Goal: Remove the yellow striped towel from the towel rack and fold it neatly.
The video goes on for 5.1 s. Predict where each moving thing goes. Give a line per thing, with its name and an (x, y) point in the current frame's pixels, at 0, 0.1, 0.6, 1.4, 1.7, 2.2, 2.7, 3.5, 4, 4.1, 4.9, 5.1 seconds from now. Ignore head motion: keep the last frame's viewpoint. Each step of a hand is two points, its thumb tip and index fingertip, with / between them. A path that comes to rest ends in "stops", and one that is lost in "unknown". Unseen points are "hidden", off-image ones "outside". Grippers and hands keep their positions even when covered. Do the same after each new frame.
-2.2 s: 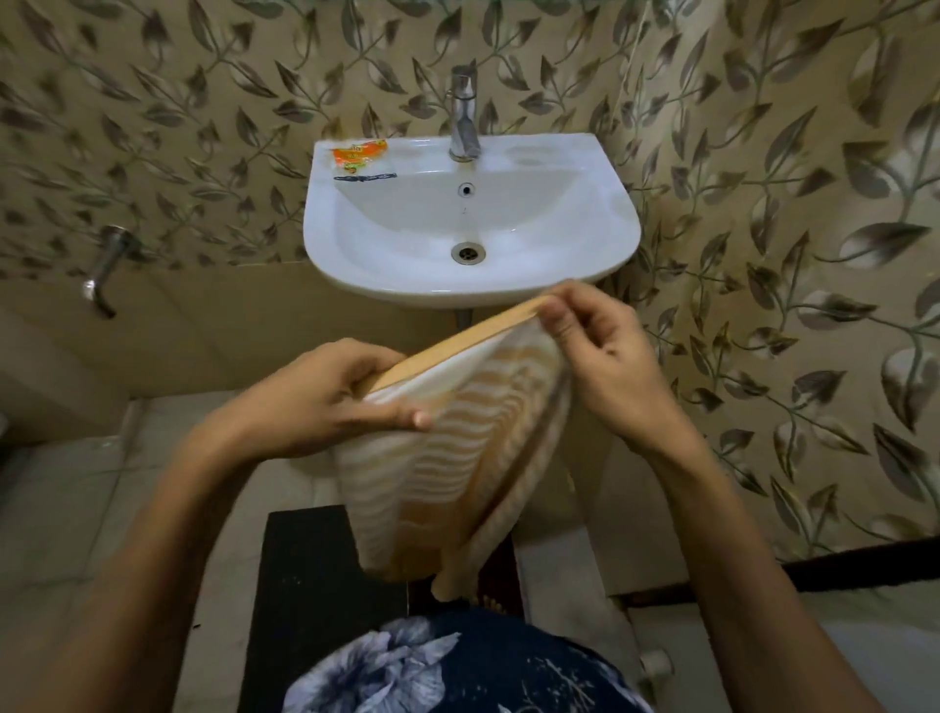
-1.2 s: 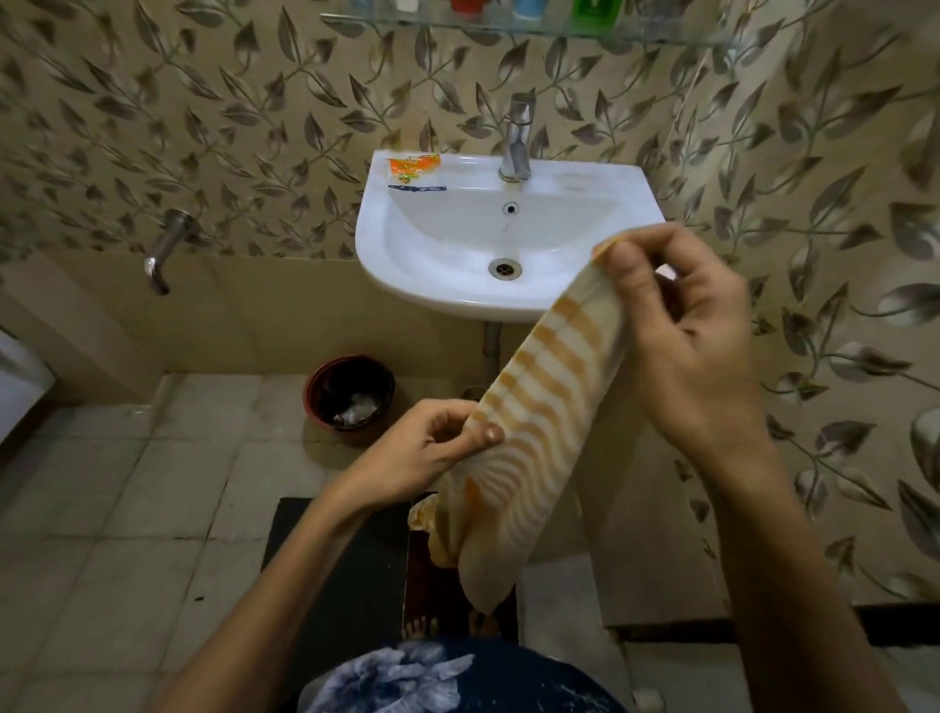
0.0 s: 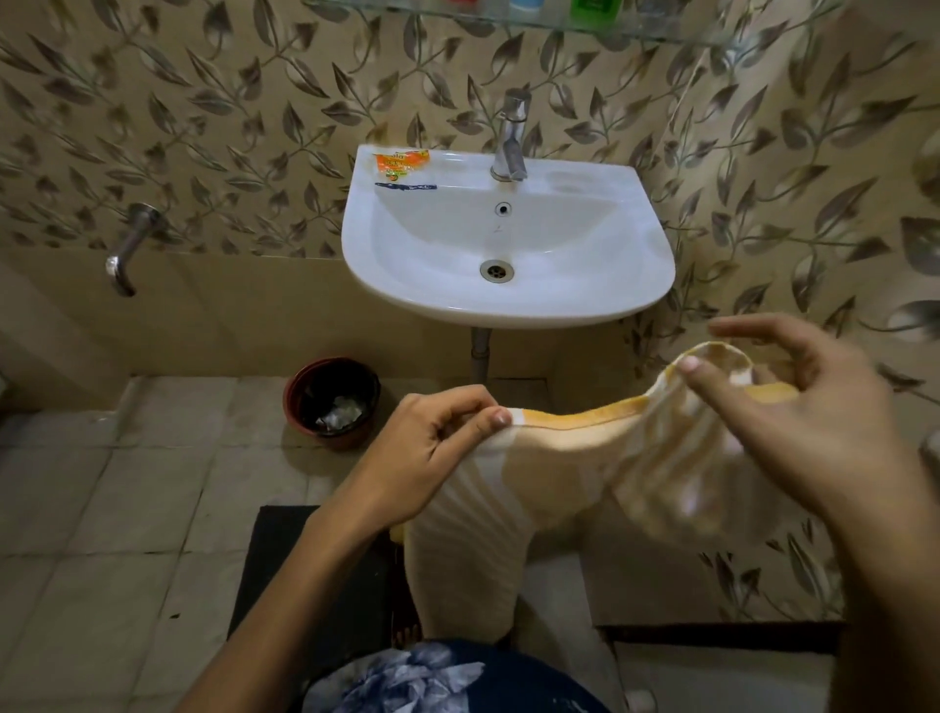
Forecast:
yellow and white striped towel: (566, 478) (553, 486) (514, 516) (510, 507) (527, 480) (521, 499) (535, 505) (576, 506) (525, 527) (516, 528) (518, 518) (510, 530)
left hand: (506, 405)/(504, 433) (528, 414)/(521, 440) (506, 410)/(473, 461) (520, 413)/(511, 437) (492, 406)/(464, 437) (534, 402)/(535, 412) (442, 398)/(456, 375) (537, 447)/(554, 434) (540, 397)/(554, 410) (538, 398)/(553, 409) (494, 386)/(510, 389) (516, 400)/(519, 417)
right hand: (679, 357)/(693, 323) (600, 384)/(607, 341) (554, 400)/(564, 423) (516, 410)/(535, 434) (601, 358)/(600, 372) (552, 416)/(537, 379) (588, 410)/(600, 427) (614, 387)/(617, 410) (523, 417)/(519, 399) (513, 407)/(534, 415) (538, 402)/(533, 351) (490, 409)/(519, 415)

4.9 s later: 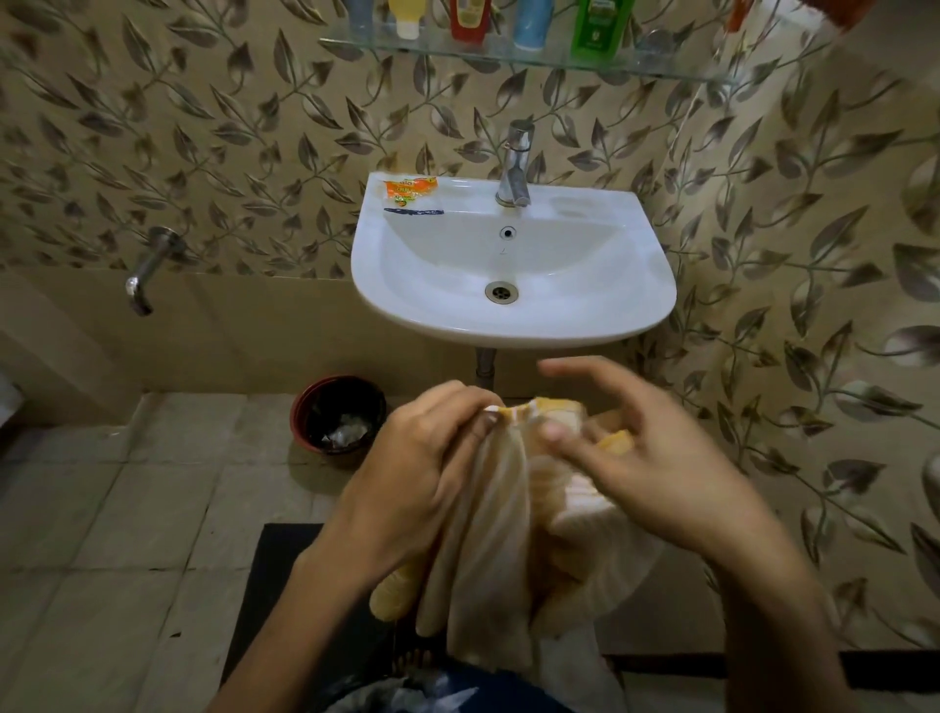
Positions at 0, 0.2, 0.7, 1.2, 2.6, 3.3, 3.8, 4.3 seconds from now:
yellow and white striped towel: (514, 537) (506, 548) (527, 506) (480, 518) (486, 521) (511, 507) (468, 548) (470, 533)
left hand: (492, 407)/(509, 410) (512, 421)/(516, 437) (418, 418)/(432, 394) (497, 417)/(505, 412) (506, 407)/(489, 436) (489, 432)/(456, 456) (495, 425)/(486, 439) (474, 411)/(451, 444)
right hand: (535, 423)/(530, 374) (488, 430)/(516, 436) (631, 373)/(647, 396) (484, 424)/(520, 431) (526, 392)/(550, 406) (623, 353)/(650, 383) (476, 444)/(489, 453) (514, 432)/(504, 406)

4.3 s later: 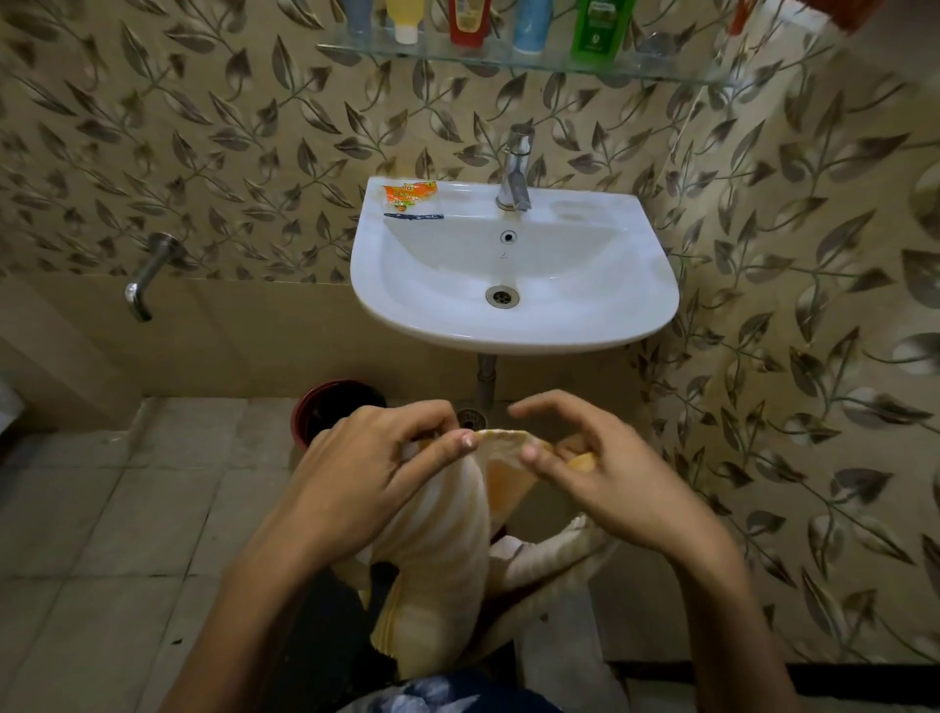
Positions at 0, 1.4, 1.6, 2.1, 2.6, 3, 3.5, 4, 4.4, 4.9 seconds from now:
yellow and white striped towel: (470, 551) (451, 559) (437, 559) (437, 563) (465, 572) (521, 552) (513, 562) (517, 499) (536, 527) (479, 560)
left hand: (474, 428)/(451, 460) (488, 474)/(490, 430) (480, 445)/(489, 426) (499, 458)/(496, 456) (528, 464)/(515, 466) (522, 490)/(526, 509) (548, 492)/(548, 485) (475, 438)/(469, 477) (489, 448)/(485, 459) (487, 446)/(492, 451)
right hand: (515, 445)/(504, 419) (490, 456)/(475, 433) (469, 467)/(473, 419) (493, 446)/(479, 426) (526, 412)/(521, 411) (609, 367)/(607, 365) (566, 409)/(556, 411) (693, 361)/(690, 348) (707, 377)/(692, 370) (469, 468)/(515, 473)

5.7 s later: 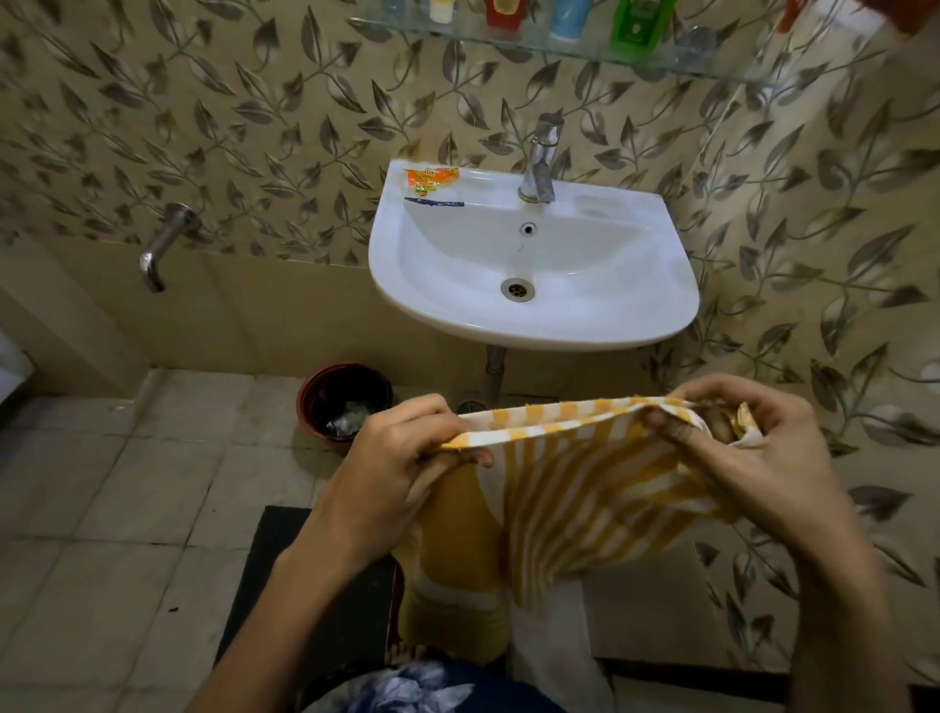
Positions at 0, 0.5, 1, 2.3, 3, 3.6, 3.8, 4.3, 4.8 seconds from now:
yellow and white striped towel: (551, 492) (502, 549) (550, 551) (535, 524) (477, 583) (496, 552) (510, 522) (492, 546) (486, 547)
left hand: (479, 439)/(496, 446) (516, 450)/(500, 448) (511, 536)/(483, 567) (487, 535)/(431, 555) (499, 525)/(435, 547) (478, 556)/(358, 555) (460, 527)/(354, 550) (454, 508)/(419, 531) (430, 511)/(335, 533)
right hand: (642, 416)/(656, 404) (488, 486)/(527, 474) (613, 389)/(605, 427) (593, 390)/(588, 411) (482, 576)/(457, 427) (526, 436)/(539, 454) (576, 414)/(587, 435) (504, 523)/(487, 434) (522, 440)/(539, 449)

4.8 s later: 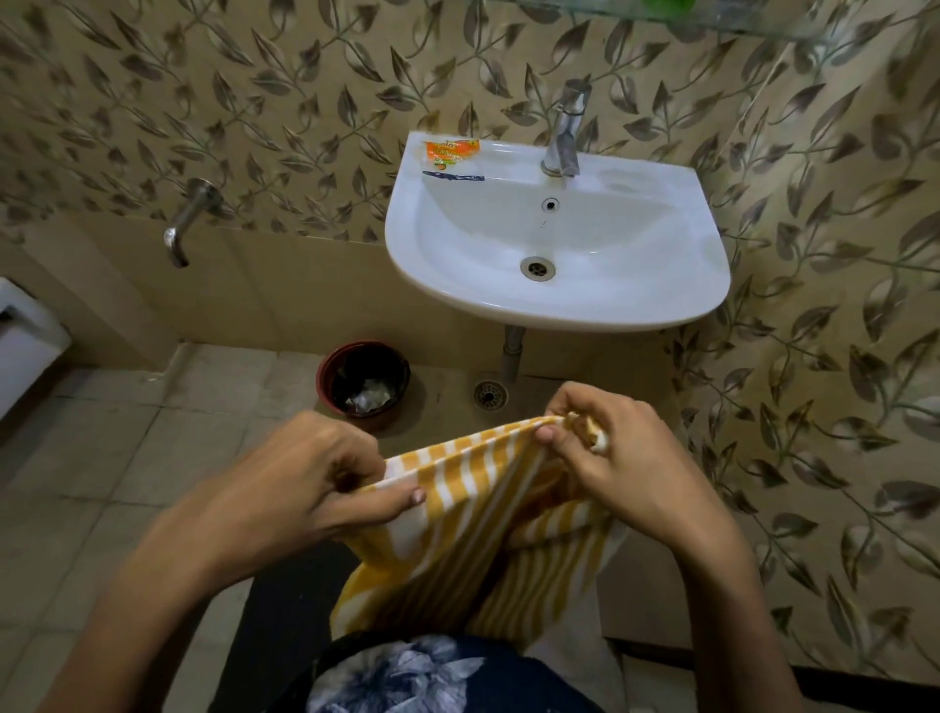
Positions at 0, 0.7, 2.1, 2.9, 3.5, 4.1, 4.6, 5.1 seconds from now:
yellow and white striped towel: (492, 529) (502, 491) (468, 522) (462, 537) (466, 513) (480, 540) (504, 488) (579, 425)
left hand: (434, 491)/(340, 509) (431, 520)/(467, 507) (480, 547)/(483, 505) (471, 531)/(483, 520) (486, 527)/(490, 492) (501, 501)/(526, 480) (526, 437)/(517, 423) (412, 434)/(400, 448)
right hand: (533, 422)/(550, 432) (547, 402)/(554, 410) (467, 528)/(456, 503) (481, 523)/(478, 535) (495, 499)/(480, 500) (524, 480)/(512, 499) (633, 344)/(610, 361) (819, 285)/(793, 296)

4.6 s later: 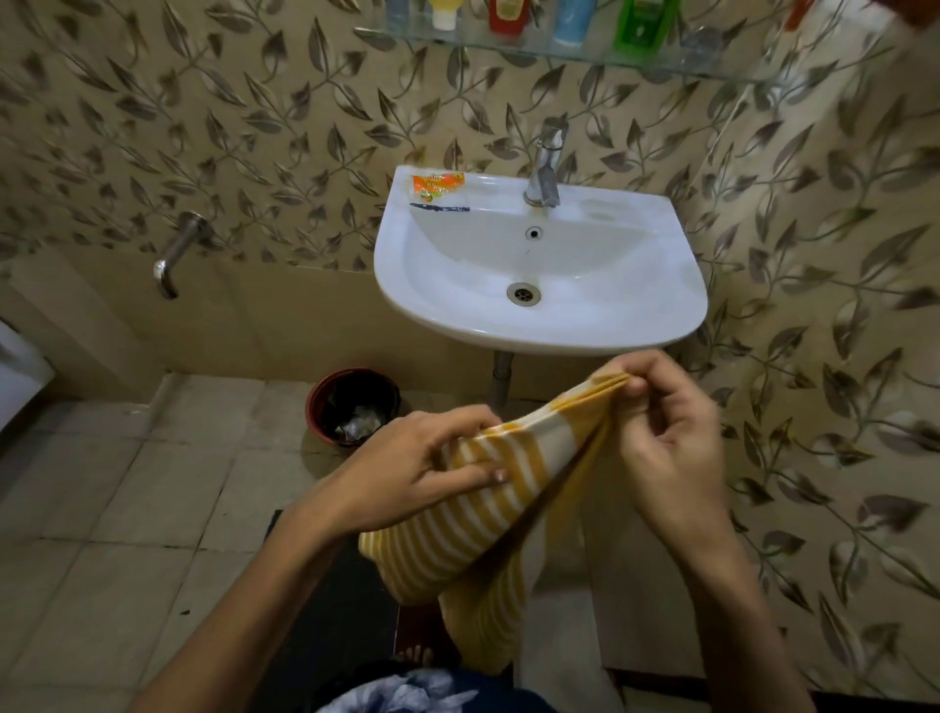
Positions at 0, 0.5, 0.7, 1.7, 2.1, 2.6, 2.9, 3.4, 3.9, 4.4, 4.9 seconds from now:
yellow and white striped towel: (492, 515) (564, 449) (557, 450) (568, 484) (519, 524) (509, 484) (436, 493) (430, 475) (506, 443) (511, 449) (512, 396)
left hand: (512, 463)/(504, 449) (402, 462)/(390, 477) (370, 421)/(356, 445) (423, 616)/(463, 590) (448, 559)/(532, 469) (462, 455)/(466, 382) (480, 397)/(470, 367) (459, 362)/(423, 342) (438, 383)/(432, 358) (435, 350)/(447, 343) (439, 283)/(453, 259)
right hand: (611, 370)/(589, 387) (779, 311)/(756, 322) (820, 320)/(797, 326) (754, 316)/(719, 310) (628, 325)/(604, 355) (590, 390)/(573, 391) (515, 438)/(500, 435) (516, 408)/(506, 360) (576, 372)/(562, 360) (601, 373)/(591, 361) (632, 322)/(615, 300)

